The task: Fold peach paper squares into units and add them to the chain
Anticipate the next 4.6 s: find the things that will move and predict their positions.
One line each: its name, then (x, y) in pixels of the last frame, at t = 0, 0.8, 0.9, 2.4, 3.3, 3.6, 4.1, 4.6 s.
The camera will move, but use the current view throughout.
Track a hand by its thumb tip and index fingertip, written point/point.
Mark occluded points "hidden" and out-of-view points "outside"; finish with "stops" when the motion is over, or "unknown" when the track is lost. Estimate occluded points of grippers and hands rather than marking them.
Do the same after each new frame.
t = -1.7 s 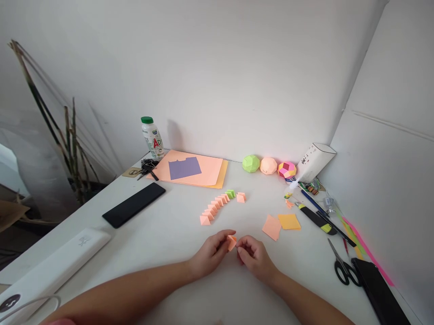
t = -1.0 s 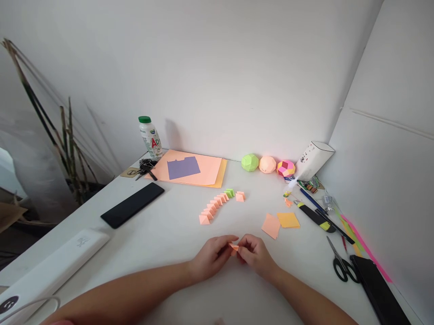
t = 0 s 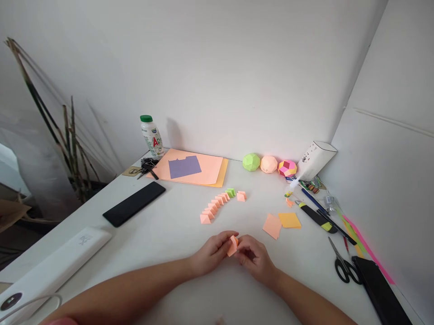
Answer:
left hand: (231, 240)/(238, 236) (236, 250)/(242, 246) (234, 249)/(240, 239) unknown

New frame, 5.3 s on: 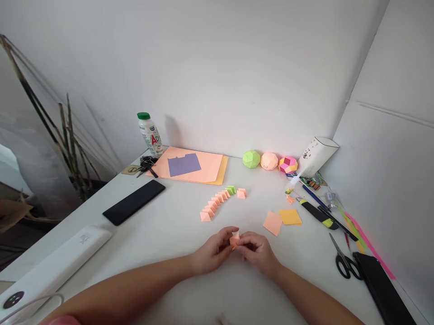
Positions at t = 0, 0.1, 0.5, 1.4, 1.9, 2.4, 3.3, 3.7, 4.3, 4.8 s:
left hand: (236, 248)/(240, 232) (235, 250)/(240, 231) (233, 249)/(243, 232) (234, 246)/(243, 235) (236, 249)/(242, 235) (233, 252)/(244, 239) (238, 256)/(242, 241) (238, 249)/(241, 249) (234, 239)/(237, 251) (234, 235)/(234, 241)
right hand: (238, 247)/(235, 248) (238, 245)/(236, 246) (238, 246)/(238, 246) (238, 244)/(242, 252) (238, 252)/(241, 253) (244, 252)/(247, 255) (240, 241)/(242, 242) (242, 243)/(238, 238) (240, 244)/(241, 245) (240, 242)/(239, 248)

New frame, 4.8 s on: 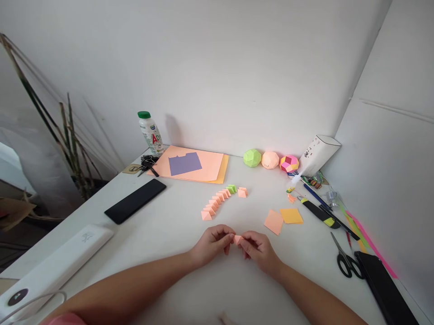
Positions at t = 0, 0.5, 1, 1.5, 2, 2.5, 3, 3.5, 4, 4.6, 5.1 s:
folded peach paper unit: (237, 239) (237, 239) (238, 235) (238, 206) (239, 198) stops
left hand: (235, 234)/(235, 240) (234, 232)/(233, 239) (231, 231)/(233, 227) (231, 245)/(238, 248) (232, 251)/(240, 255) (236, 265)/(246, 258) (237, 311)/(252, 252) (239, 309)/(249, 251) (232, 257)/(245, 256) (228, 236)/(240, 256) (226, 231)/(243, 255)
right hand: (241, 241)/(240, 247) (241, 241)/(237, 247) (245, 235)/(241, 240) (245, 208)/(242, 212) (244, 201)/(243, 198) (243, 198)/(245, 198) (269, 217)/(267, 211) (275, 227)/(272, 233) (274, 227)/(272, 234) (278, 224)/(275, 232) (280, 216)/(277, 222)

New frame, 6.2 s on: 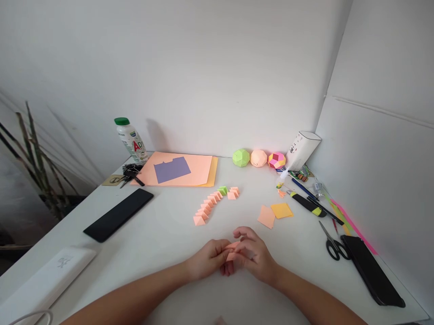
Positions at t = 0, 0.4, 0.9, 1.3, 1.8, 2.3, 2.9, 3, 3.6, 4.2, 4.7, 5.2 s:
peach paper square: (233, 250) (234, 244) (234, 237) (234, 242) (234, 242) (234, 244) (234, 244) (234, 245) (235, 245) (234, 246) (234, 246) (233, 250)
left hand: (236, 248)/(237, 263) (236, 248)/(237, 247) (233, 241)/(234, 244) (236, 244)/(237, 249) (238, 246)/(233, 250) (235, 245)/(233, 250) (235, 244)/(234, 250) (235, 244)/(234, 250) (235, 246)/(233, 251) (236, 251)/(234, 254) (236, 251)/(233, 254) (237, 253)/(232, 260)
right hand: (235, 254)/(235, 258) (235, 247)/(242, 256) (238, 242)/(242, 250) (237, 242)/(246, 248) (237, 241)/(242, 245) (237, 243)/(237, 244) (238, 245)/(237, 242) (237, 244)/(237, 242) (237, 244)/(237, 244) (237, 245)/(237, 244) (237, 245)/(237, 244) (236, 248)/(237, 249)

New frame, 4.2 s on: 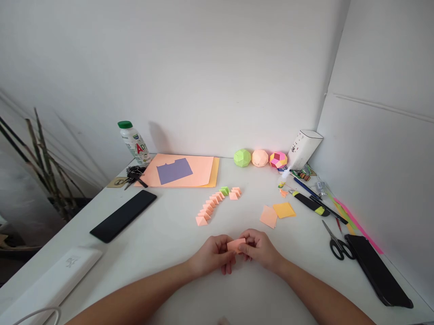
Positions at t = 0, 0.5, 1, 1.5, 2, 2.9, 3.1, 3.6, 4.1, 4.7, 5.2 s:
left hand: (238, 251)/(236, 254) (238, 251)/(236, 254) (239, 253)/(234, 260) (235, 257)/(234, 261) (235, 259)/(233, 265) (234, 253)/(228, 254) (232, 244)/(226, 247) (233, 236)/(231, 244) (235, 242)/(232, 244) stops
right hand: (240, 245)/(240, 244) (239, 245)/(239, 244) (238, 248)/(239, 249) (238, 254)/(237, 252) (244, 257)/(247, 259) (241, 249)/(241, 251) (241, 244)/(244, 248) (238, 245)/(240, 252) (239, 243)/(241, 251) (239, 243)/(238, 253) (239, 244)/(238, 254)

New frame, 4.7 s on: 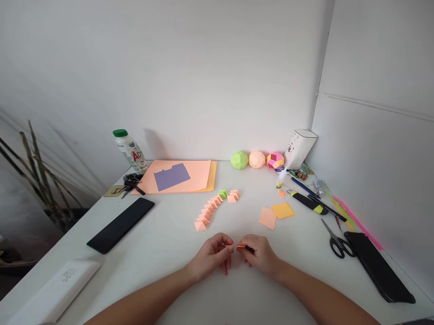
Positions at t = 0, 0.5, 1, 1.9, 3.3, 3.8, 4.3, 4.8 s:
peach paper square: (241, 246) (239, 249) (237, 250) (235, 249) (233, 243) stops
left hand: (235, 245)/(232, 248) (235, 246)/(232, 249) (236, 246)/(234, 249) (236, 253)/(234, 248) (232, 238)/(229, 252) (234, 243)/(228, 257) (237, 248)/(235, 257) (237, 248)/(237, 257)
right hand: (238, 247)/(238, 257) (238, 248)/(238, 257) (237, 257)/(232, 252) (240, 252)/(233, 251) (236, 261)/(236, 253) (239, 249)/(241, 253) stops

